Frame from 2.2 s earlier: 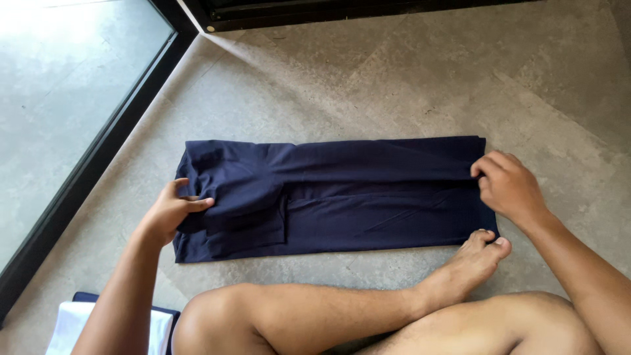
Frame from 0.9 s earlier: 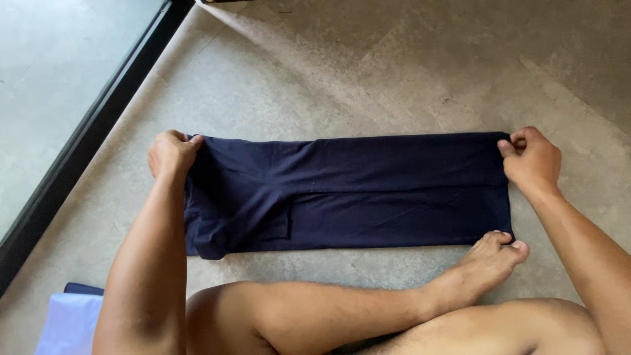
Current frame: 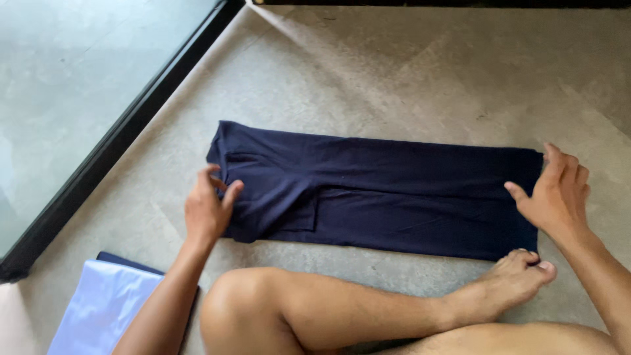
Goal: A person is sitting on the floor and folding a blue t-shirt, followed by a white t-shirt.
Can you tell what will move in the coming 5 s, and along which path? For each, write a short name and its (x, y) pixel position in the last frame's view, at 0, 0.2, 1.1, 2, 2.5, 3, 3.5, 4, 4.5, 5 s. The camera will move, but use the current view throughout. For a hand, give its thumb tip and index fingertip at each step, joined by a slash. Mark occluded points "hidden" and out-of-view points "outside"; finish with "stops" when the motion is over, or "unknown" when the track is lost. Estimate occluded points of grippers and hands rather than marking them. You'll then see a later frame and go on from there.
left hand: (239, 184)/(217, 169) (252, 239)/(224, 221) (228, 219)/(236, 209) (240, 262)/(247, 233) (245, 254)/(244, 220) (238, 225)/(228, 190) (239, 178)/(230, 175) (230, 185)/(226, 189) (227, 187)/(223, 190) (229, 190)/(220, 191)
right hand: (509, 189)/(551, 145) (440, 204)/(442, 176) (289, 237)/(293, 205) (304, 239)/(293, 235) (291, 233)/(286, 227) (279, 214)/(263, 206) (290, 174)/(287, 166) (275, 134)/(271, 124) (257, 132)/(257, 126) (246, 184)/(245, 153)

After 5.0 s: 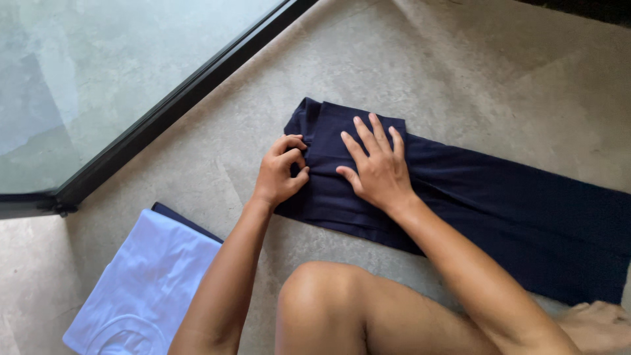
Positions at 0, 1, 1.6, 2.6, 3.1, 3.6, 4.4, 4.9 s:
navy blue t-shirt: (454, 202) (457, 206) (457, 208) (467, 207) (532, 238) (548, 244) (531, 230) (530, 232)
left hand: (309, 168)/(300, 168) (313, 162)/(304, 164) (310, 169)/(302, 169) (589, 197)/(615, 179) outside outside (621, 212)/outside (627, 188)/outside
right hand: (336, 167)/(343, 134) (463, 228)/(468, 217) (443, 203)/(449, 189) (609, 310)/(609, 310) outside outside outside (626, 304)/(628, 294)

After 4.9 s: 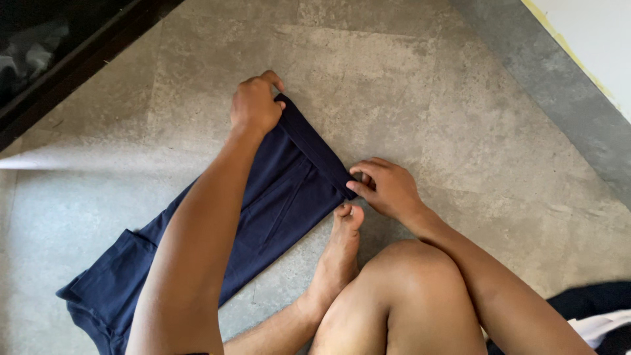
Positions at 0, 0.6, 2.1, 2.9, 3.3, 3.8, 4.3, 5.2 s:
navy blue t-shirt: (246, 215) (247, 214) (203, 242) (132, 296) (127, 303) (156, 283) (134, 299) (173, 269)
left hand: (282, 105)/(280, 92) (278, 93)/(275, 83) (216, 133)/(217, 139) (68, 294)/(62, 300) (91, 327)/(81, 332) (137, 354)/(113, 345) outside outside/(133, 345)
right hand: (351, 185)/(351, 174) (348, 183)/(356, 181) (293, 236)/(276, 226) outside (150, 347)/(142, 342) (246, 262)/(236, 228) (118, 350)/(96, 326) (164, 238)/(151, 202)

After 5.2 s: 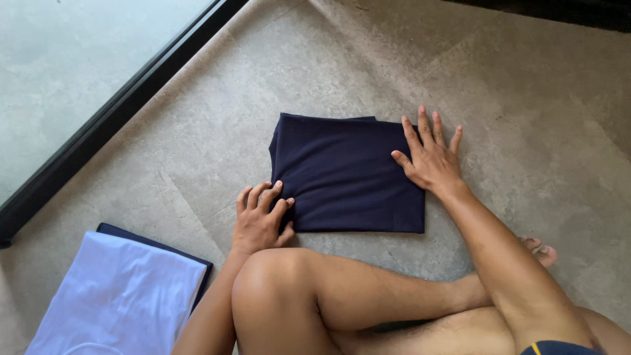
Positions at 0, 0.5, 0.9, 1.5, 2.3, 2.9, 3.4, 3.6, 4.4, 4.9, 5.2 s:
navy blue t-shirt: (348, 175) (348, 175) (348, 175) (351, 177) (365, 173) (365, 178) (364, 179) (364, 179) (366, 178) (362, 179) (336, 180)
left hand: (290, 224)/(288, 202) (292, 225)/(291, 200) (290, 238)/(290, 200) (276, 227)/(291, 220) (274, 124)/(268, 148) (323, 216)/(326, 163) (324, 218)/(326, 163) (324, 219)/(326, 163) (315, 179)/(286, 165) (302, 180)/(292, 133) (275, 186)/(267, 149)
right hand: (393, 153)/(404, 120) (394, 225)/(392, 185) (401, 229)/(397, 185) (433, 229)/(405, 218) (463, 131)/(456, 127) (347, 187)/(346, 153) (371, 185)/(384, 143) (388, 223)/(391, 182) (416, 174)/(441, 158) (425, 177)/(426, 155) (400, 172)/(405, 142)

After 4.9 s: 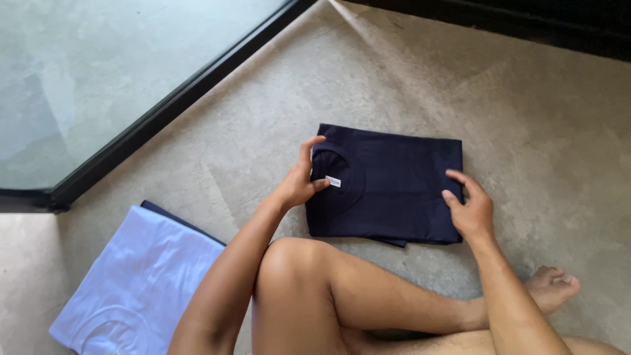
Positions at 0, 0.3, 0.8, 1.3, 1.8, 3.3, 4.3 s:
navy blue t-shirt: (385, 187) (373, 178) (222, 187) (184, 244) (200, 247) (173, 254) (173, 254)
left hand: (327, 183)/(323, 138) (301, 186)/(299, 151) (101, 342)/(17, 297) outside outside (322, 248)/(310, 208) (574, 294)/(557, 248)
right hand: (445, 193)/(449, 172) (422, 185)/(429, 157) (229, 206)/(210, 160) (190, 246)/(182, 207) (200, 252)/(186, 218) (312, 215)/(300, 190) outside

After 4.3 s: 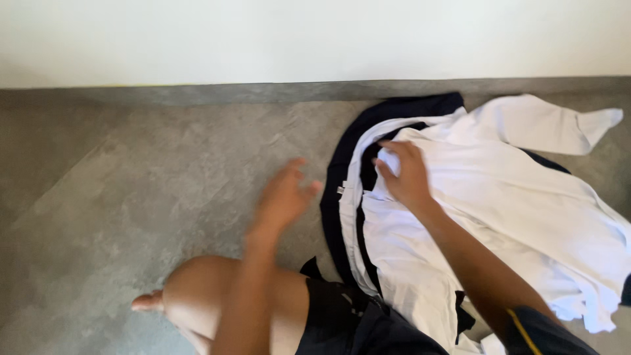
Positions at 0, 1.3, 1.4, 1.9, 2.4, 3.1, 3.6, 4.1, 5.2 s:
white t-shirt: (498, 217) (532, 181) (532, 176) (501, 199) (485, 190) (457, 149) (304, 167) (273, 171) (272, 156)
left hand: (317, 183)/(302, 164) (382, 164)/(385, 164) (382, 159)/(392, 162) (381, 164)/(422, 142) (376, 127)/(392, 107) (331, 75)/(330, 60) (116, 206)/(129, 193) (72, 186)/(72, 202) (173, 210)/(141, 205)
right hand: (375, 161)/(381, 143) (448, 263)/(458, 226) (468, 271)/(476, 225) outside outside outside/(628, 188) (492, 138)/(475, 132) (422, 79)/(423, 78) (395, 132)/(401, 113)

